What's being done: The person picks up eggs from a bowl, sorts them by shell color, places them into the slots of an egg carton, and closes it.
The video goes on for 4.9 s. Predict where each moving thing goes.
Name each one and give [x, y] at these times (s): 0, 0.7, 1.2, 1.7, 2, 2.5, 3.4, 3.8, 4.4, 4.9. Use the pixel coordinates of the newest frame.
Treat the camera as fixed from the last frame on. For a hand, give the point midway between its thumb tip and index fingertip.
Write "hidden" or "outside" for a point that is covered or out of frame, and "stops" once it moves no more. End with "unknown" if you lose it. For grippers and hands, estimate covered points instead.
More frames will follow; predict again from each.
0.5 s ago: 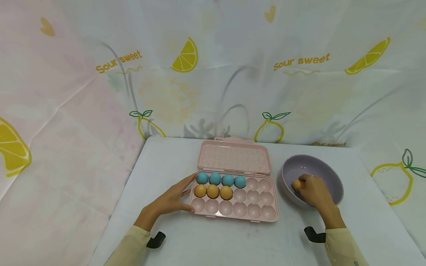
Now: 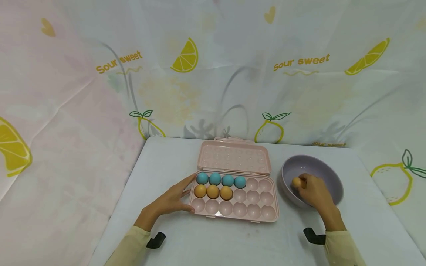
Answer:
yellow-orange egg: [297, 183] [293, 171] [275, 170] [257, 175] [249, 181] [242, 187] [239, 192] stops
right hand: [296, 182] [290, 172] [273, 170] [254, 176] [246, 181] [239, 188] [237, 192] [237, 194] stops

